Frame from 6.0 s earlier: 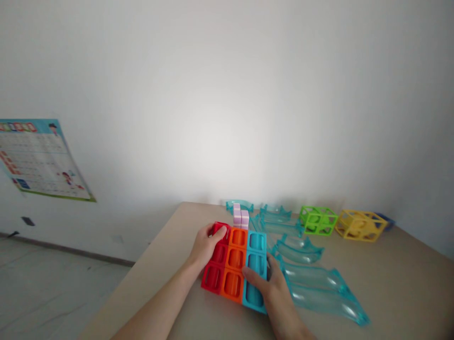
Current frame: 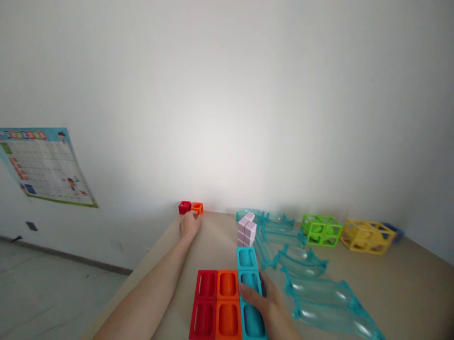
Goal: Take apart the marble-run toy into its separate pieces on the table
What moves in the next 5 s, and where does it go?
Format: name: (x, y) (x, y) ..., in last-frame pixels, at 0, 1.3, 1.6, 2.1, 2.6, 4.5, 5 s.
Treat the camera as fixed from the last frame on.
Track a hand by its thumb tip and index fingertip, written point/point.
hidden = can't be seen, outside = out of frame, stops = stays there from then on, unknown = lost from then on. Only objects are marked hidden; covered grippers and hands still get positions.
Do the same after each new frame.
light blue cube block: (247, 258) (243, 251) (215, 220) (214, 219) (209, 211) stops
light blue cube block: (249, 282) (248, 278) (250, 281) (249, 280) (248, 279) (240, 269) (231, 267)
orange cube block: (228, 284) (228, 282) (228, 285) (228, 284) (228, 285) (220, 277) (215, 286)
red cube block: (206, 284) (207, 283) (207, 285) (207, 285) (206, 286) (200, 287) (195, 304)
light blue cube block: (253, 319) (254, 319) (254, 322) (254, 321) (254, 320) (249, 299) (248, 293)
orange cube block: (228, 320) (229, 318) (229, 320) (229, 321) (229, 320) (228, 310) (229, 314)
red cube block: (203, 320) (204, 318) (203, 321) (203, 321) (204, 321) (205, 324) (208, 335)
lilac block piece: (247, 230) (265, 249) (262, 248) stops
left hand: (198, 216)/(198, 215) (245, 250)/(249, 238) (223, 220)/(215, 215) (218, 224)/(213, 224) (217, 225)/(215, 215) (212, 269)/(222, 270) (228, 269)/(234, 273)
right hand: (243, 280)/(239, 267) (244, 280)/(242, 265) (242, 282)/(244, 275) (242, 282)/(243, 277) (242, 282)/(243, 277) (240, 288)/(235, 271) (237, 284)/(233, 290)

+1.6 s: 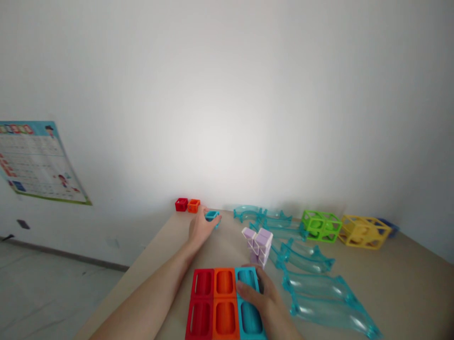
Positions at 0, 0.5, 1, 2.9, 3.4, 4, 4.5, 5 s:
light blue cube block: (212, 217) (211, 216) (204, 208) stops
light blue cube block: (247, 280) (246, 280) (245, 279) (237, 269) (227, 268) (169, 223) (174, 213) (175, 213)
orange cube block: (225, 282) (225, 282) (224, 282) (216, 275) (212, 284) stops
red cube block: (203, 283) (203, 283) (203, 284) (196, 285) (191, 303) stops
light blue cube block: (251, 319) (251, 319) (251, 318) (246, 296) (245, 290) stops
orange cube block: (226, 318) (226, 319) (226, 318) (224, 308) (226, 312) (224, 314) stops
red cube block: (199, 319) (199, 320) (199, 320) (201, 322) (203, 334) stops
left hand: (220, 216)/(212, 211) (215, 221)/(210, 221) (214, 222)/(212, 212) (209, 266)/(219, 267) (225, 267)/(231, 270) (175, 226)/(166, 224) (179, 216)/(169, 216) (183, 216)/(170, 216)
right hand: (239, 279)/(241, 271) (239, 280)/(240, 274) (239, 279)/(240, 274) (237, 286)/(231, 269) (234, 282)/(229, 288) (232, 283)/(229, 281) stops

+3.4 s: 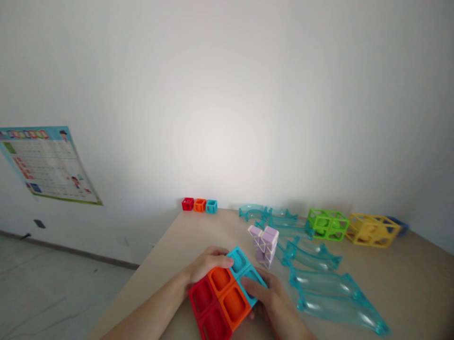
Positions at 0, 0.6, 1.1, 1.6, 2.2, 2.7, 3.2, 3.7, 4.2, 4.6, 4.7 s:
light blue cube block: (238, 261) (178, 222) (182, 212) stops
orange cube block: (221, 279) (219, 280) (220, 280) (219, 279) (220, 280) (220, 277) (222, 268) (222, 275) (227, 269) stops
red cube block: (201, 296) (201, 297) (201, 297) (200, 298) (201, 298) (201, 294) (208, 291) (213, 306) (215, 297) stops
light blue cube block: (253, 285) (251, 287) (250, 288) (250, 287) (250, 287) (251, 285) (249, 263) (247, 261) (253, 258) stops
orange cube block: (235, 305) (233, 307) (233, 308) (232, 308) (232, 308) (233, 304) (238, 286) (242, 287) (246, 282) stops
red cube block: (214, 325) (212, 327) (212, 325) (211, 326) (211, 326) (213, 328) (225, 315) (236, 323) (236, 314) stops
left hand: (233, 263)/(238, 266) (183, 224)/(174, 222) (186, 214)/(176, 215) (190, 215)/(177, 215) (189, 215)/(178, 215) (203, 227)/(201, 229) (228, 259)/(231, 261) (222, 285)/(235, 266) (218, 280)/(236, 266) (225, 270)/(233, 268) (222, 268)/(226, 270)
right hand: (242, 277)/(238, 283) (241, 277)/(237, 276) (240, 279)/(237, 275) (240, 278)/(236, 275) (240, 279)/(237, 275) (241, 278)/(239, 272) (244, 273)/(240, 264) (242, 278)/(238, 263) (245, 275)/(242, 260) (245, 272)/(243, 259) (243, 275)/(242, 262)

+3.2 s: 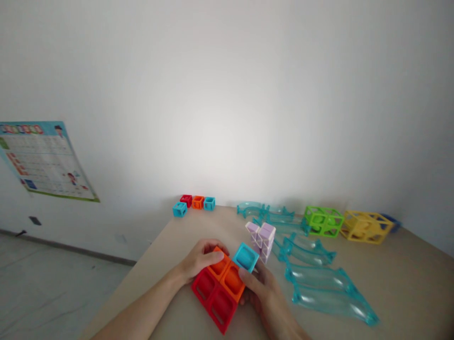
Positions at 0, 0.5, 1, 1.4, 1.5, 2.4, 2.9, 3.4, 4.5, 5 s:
orange cube block: (219, 263) (219, 269) (224, 263) (224, 263) (222, 265) (170, 221) stops
red cube block: (205, 285) (210, 300) (212, 291) (214, 291) (212, 293) (214, 293) (215, 293) (214, 295) (215, 296) (217, 309)
light blue cube block: (245, 258) (243, 256) (249, 253) (249, 251) (247, 253) (247, 251) (247, 251) (246, 253) (245, 252) (236, 255)
orange cube block: (234, 280) (238, 281) (242, 276) (243, 275) (241, 277) (242, 275) (242, 275) (242, 276) (242, 276) (239, 284)
red cube block: (221, 308) (232, 316) (232, 307) (235, 306) (234, 307) (236, 306) (237, 306) (236, 307) (237, 307) (242, 314)
left hand: (225, 254)/(228, 257) (219, 279)/(232, 261) (215, 274)/(232, 261) (221, 265)/(230, 263) (219, 263)/(223, 265) (175, 226)/(164, 223) (175, 225)/(163, 218) (174, 227)/(164, 219) (215, 241)/(219, 242) (229, 260)/(230, 257)
right hand: (241, 268)/(237, 260) (239, 272)/(235, 258) (241, 269)/(239, 256) (241, 267)/(240, 254) (239, 270)/(238, 257) (242, 268)/(239, 261) (242, 269)/(239, 261) (241, 268)/(239, 262) (240, 270)/(237, 260) (237, 277)/(229, 262)

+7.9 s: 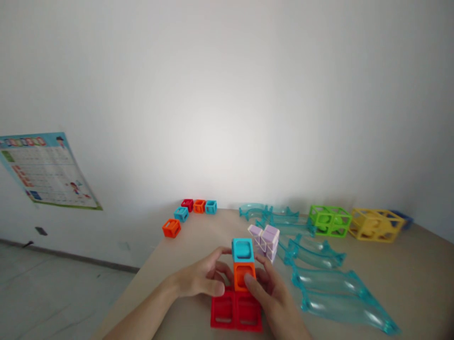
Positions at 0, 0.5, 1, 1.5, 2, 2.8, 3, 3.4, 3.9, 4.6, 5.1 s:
red cube block: (223, 309) (219, 289) (219, 282) (209, 247) (198, 237) (198, 227) (195, 220) (194, 219) stops
light blue cube block: (243, 250) (250, 249) (254, 248) (255, 249) (254, 249) (252, 250) (251, 250) (250, 250) (249, 251) stops
red cube block: (248, 312) (240, 304) (239, 299) (240, 298) (239, 298) (239, 301) stops
left hand: (225, 290)/(237, 255) (226, 288)/(232, 265) (227, 280)/(221, 266) (211, 243)/(203, 243) (197, 240)/(191, 238) (207, 250)/(203, 239) (208, 240)/(203, 227) (208, 234)/(204, 224) (205, 235)/(202, 225) stops

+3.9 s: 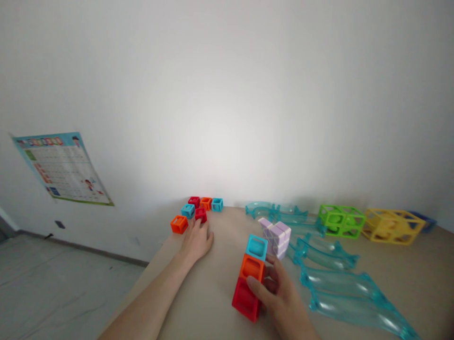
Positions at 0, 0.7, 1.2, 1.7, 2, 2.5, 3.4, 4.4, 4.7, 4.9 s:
light blue cube block: (257, 247) (256, 248) (254, 247) (245, 252) (247, 249) (224, 234) (217, 219) (216, 215) stops
orange cube block: (252, 269) (252, 270) (252, 269) (246, 276) (248, 274) (249, 275) (248, 275) (249, 269) (262, 263) (262, 266)
red cube block: (245, 299) (246, 301) (246, 299) (250, 312) (251, 308) (253, 310) (253, 311) (250, 302) (247, 283) (245, 283)
left hand: (212, 232)/(209, 222) (211, 230)/(209, 220) (210, 230)/(210, 223) (244, 246)/(249, 244) (244, 241)/(249, 248) (229, 237)/(224, 232) (221, 229)/(216, 213) (244, 251)/(248, 247) (246, 283)/(255, 260) (245, 277)/(254, 260)
right hand: (249, 273)/(257, 257) (250, 273)/(257, 258) (250, 273)/(256, 257) (248, 275)/(244, 255) (249, 271)/(248, 251) (251, 274)/(250, 262) (249, 275)/(248, 264) (251, 271)/(253, 256) (258, 267)/(269, 245) (256, 269)/(262, 248)

